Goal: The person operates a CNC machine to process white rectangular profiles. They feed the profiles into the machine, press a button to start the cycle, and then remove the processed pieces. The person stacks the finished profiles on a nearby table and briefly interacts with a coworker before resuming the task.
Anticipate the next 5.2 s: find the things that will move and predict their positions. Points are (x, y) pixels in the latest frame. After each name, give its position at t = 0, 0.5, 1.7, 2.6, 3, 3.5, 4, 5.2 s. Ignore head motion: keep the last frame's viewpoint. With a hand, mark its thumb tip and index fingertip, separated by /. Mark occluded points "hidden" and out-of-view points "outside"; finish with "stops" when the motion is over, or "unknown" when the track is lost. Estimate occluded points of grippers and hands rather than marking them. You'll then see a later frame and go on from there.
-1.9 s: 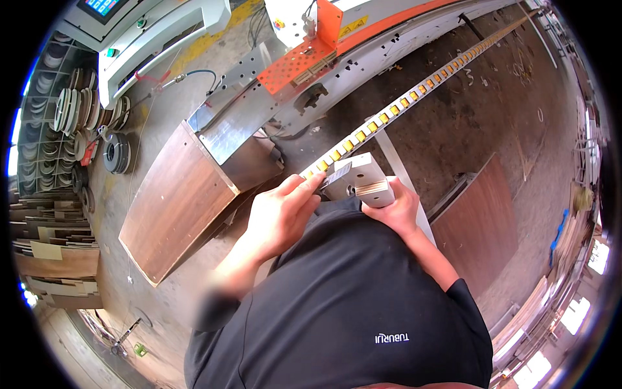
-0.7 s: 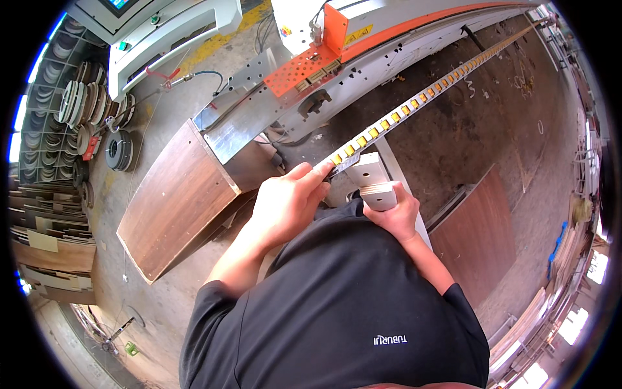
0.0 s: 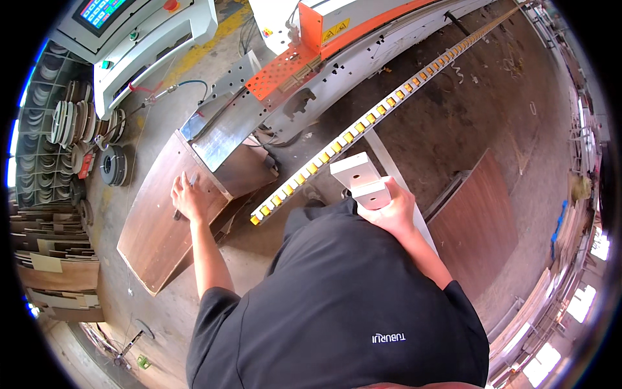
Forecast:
white profile strip with drilled holes: (354, 171) (315, 145) (316, 106) (384, 69) (441, 57) stops
white profile strip with drilled holes: (372, 194) (334, 170) (348, 137) (418, 96) (477, 39) (380, 131) (341, 122) (409, 95)
left hand: (192, 181)/(183, 174) (323, 143)/(338, 152) (317, 110)/(291, 102) (357, 79)/(331, 68) (403, 100)/(398, 97) (340, 113)/(345, 126) (319, 118)/(294, 108) (325, 98)/(322, 90)
right hand: (360, 202)/(376, 187) (348, 188)/(361, 165) (375, 194)/(379, 185) (412, 161)/(415, 153) (445, 138)/(450, 126) (390, 211)/(392, 209) (387, 195)/(394, 203) (429, 138)/(432, 138)

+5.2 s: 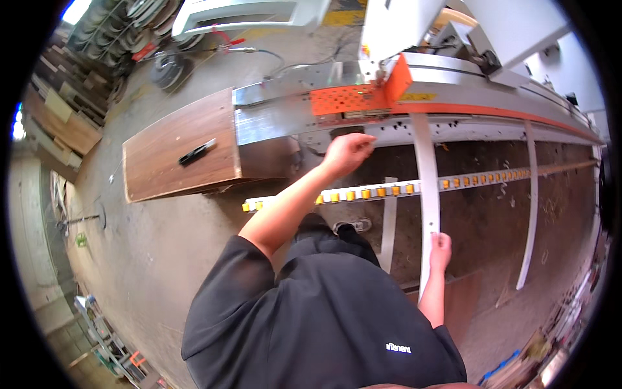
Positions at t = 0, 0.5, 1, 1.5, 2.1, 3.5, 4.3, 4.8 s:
black utility knife: (197, 152) (208, 145) outside hidden hidden hidden hidden hidden
white profile strip with drilled holes: (431, 209) (561, 191) stops
metal cart with brown wooden top: (455, 306) (455, 306) (455, 306) (455, 306) (455, 306) outside (452, 388) outside
left hand: (369, 149)/(371, 139) (207, 158)/(205, 147) outside outside (265, 349)/(277, 353) (340, 327)/(349, 329) (439, 347)/(448, 346) (466, 360)/(469, 359)
right hand: (435, 234)/(438, 234) (387, 246)/(394, 242) (344, 301)/(351, 301) (278, 313)/(279, 311) (247, 329)/(246, 324) (313, 369)/(318, 372) (397, 384)/(404, 386) outside

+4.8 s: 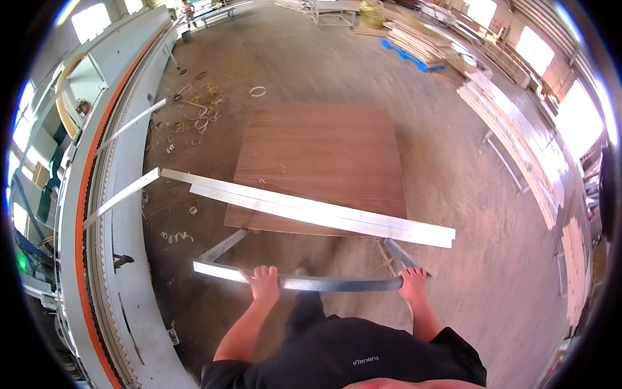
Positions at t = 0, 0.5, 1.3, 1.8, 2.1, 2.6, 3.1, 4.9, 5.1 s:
metal cart with brown wooden top: (321, 165) (322, 103) (319, 47) (320, 31) (325, 26) (338, 19) (351, 18) (378, 38) (378, 38)
left hand: (274, 279)/(272, 271) (304, 188)/(305, 184) (281, 88)/(282, 86) (299, 60)/(296, 53) (286, 72)/(281, 71) (288, 68)/(287, 71) (285, 43)/(286, 44) (287, 30)/(287, 31) (278, 25)/(278, 27)
right hand: (401, 281)/(401, 276) (414, 194)/(415, 189) (360, 99)/(362, 99) (317, 66)/(318, 65) (299, 50)/(301, 51) (305, 36)/(308, 38) (330, 31)/(334, 33) (311, 20)/(312, 24) (307, 16)/(309, 19)

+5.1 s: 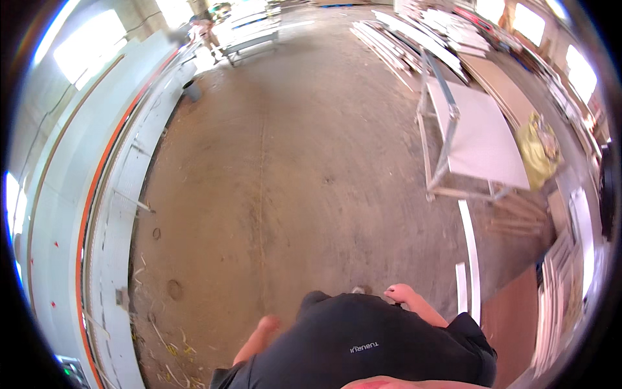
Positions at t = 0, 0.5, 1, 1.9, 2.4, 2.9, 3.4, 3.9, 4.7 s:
left hand: (280, 318)/(282, 315) (284, 246)/(284, 245) (288, 137)/(290, 137) (325, 62)/(325, 64) (330, 58)/(331, 60) (334, 50)/(334, 52) (350, 27)/(349, 28) (351, 31)/(351, 33) (358, 19)/(358, 21)
right hand: (384, 292)/(388, 293) (380, 201)/(385, 207) (363, 163)/(365, 167) (364, 80)/(364, 84) (402, 55)/(401, 56) (408, 26)/(411, 28) (384, 29)/(384, 31) (380, 21)/(381, 22) (386, 17)/(386, 19)

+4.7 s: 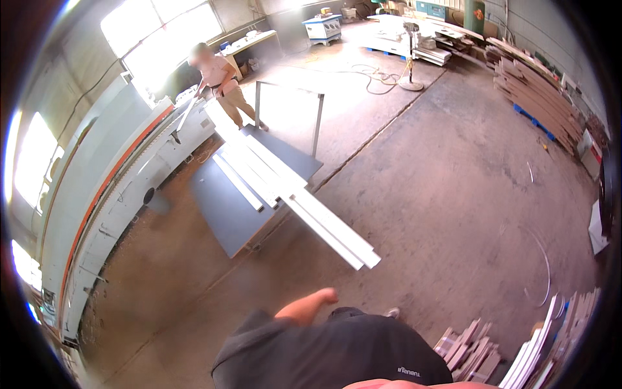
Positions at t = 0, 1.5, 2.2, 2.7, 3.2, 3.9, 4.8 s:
left hand: (339, 301)/(337, 302) (389, 167)/(389, 171) (351, 90)/(351, 93) (322, 84)/(319, 85) (301, 93)/(298, 95) (298, 99)/(302, 103) (302, 103)/(304, 106)
right hand: (430, 346)/(430, 347) (435, 118)/(435, 120) (401, 99)/(402, 101) (356, 82)/(357, 84) (332, 83)/(333, 85) (273, 85)/(273, 87) (272, 94)/(272, 96)

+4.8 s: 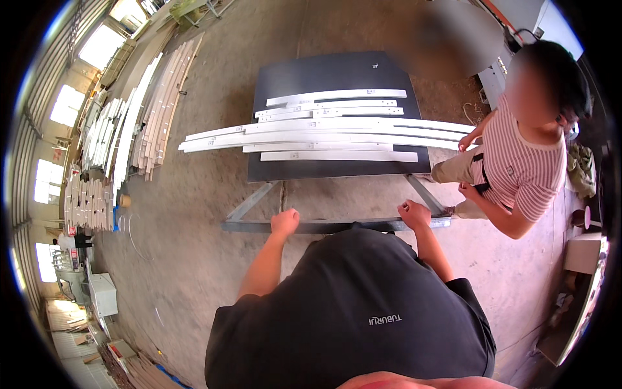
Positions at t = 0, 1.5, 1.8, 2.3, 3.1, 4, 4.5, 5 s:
left hand: (297, 214)/(295, 216) (284, 209)/(281, 209) stops
right hand: (401, 208)/(404, 209) (402, 208)/(405, 208) (402, 208)/(404, 209) (387, 217)/(392, 210) (386, 245)/(384, 249) (389, 220)/(397, 217) stops

